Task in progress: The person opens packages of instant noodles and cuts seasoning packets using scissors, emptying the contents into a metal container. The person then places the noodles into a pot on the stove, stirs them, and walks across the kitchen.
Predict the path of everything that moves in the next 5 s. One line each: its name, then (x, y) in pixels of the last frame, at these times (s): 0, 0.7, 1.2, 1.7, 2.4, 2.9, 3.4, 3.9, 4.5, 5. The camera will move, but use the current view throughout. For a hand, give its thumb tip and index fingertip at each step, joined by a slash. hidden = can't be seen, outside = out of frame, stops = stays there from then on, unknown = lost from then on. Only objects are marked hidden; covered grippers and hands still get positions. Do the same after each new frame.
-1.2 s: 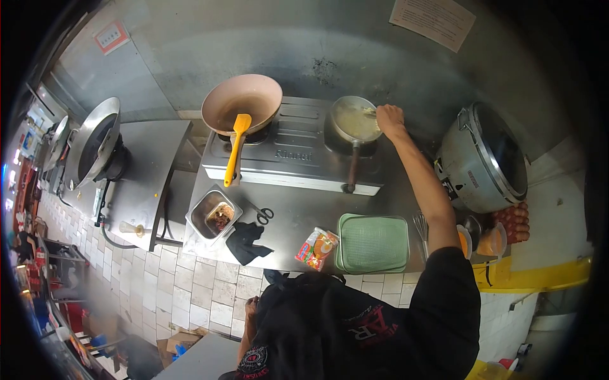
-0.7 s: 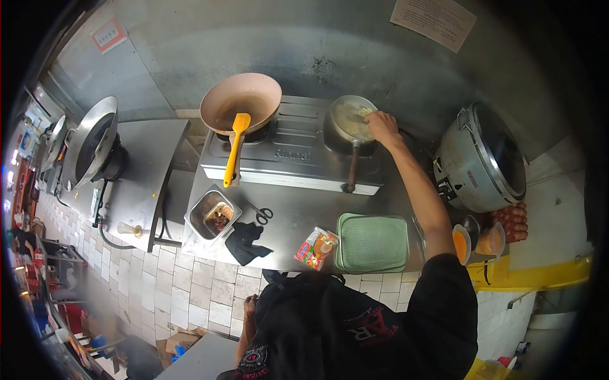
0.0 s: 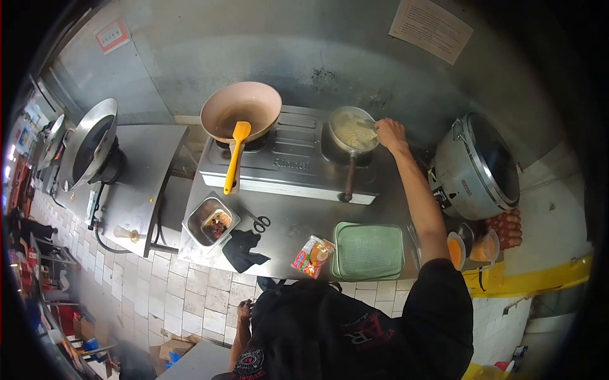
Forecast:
metal tongs: (369, 125) (360, 134) (368, 129) (366, 124) (290, 229) (290, 228) (290, 228) hidden hidden hidden
left hand: (250, 299)/(251, 300) (250, 298)/(252, 300) (251, 302)/(252, 304) (257, 304)/(258, 302) (256, 315)/(257, 313) (252, 314)/(256, 317) (230, 339)/(233, 341) (144, 317)/(149, 317) (119, 332)/(123, 334) (72, 294)/(75, 296)
right hand: (381, 130)/(377, 127) (373, 138)/(365, 135) (380, 129)/(375, 127) (377, 138)/(373, 133) (299, 249)/(294, 236) (301, 275)/(301, 270) (242, 311)/(243, 309) (201, 290)/(204, 288) (108, 264)/(110, 266) (111, 295)/(114, 298)

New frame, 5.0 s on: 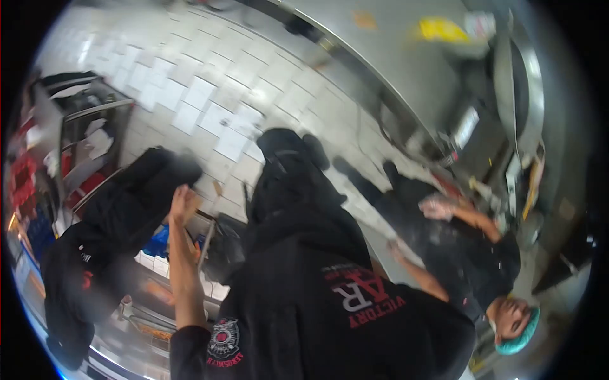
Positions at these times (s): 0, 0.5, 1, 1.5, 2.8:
left hand: (189, 191)/(192, 189) (138, 90)/(143, 91) (72, 60)/(80, 59) unknown
right hand: (385, 215)/(383, 217) (246, 93)/(248, 98) (85, 23)/(89, 22) unknown

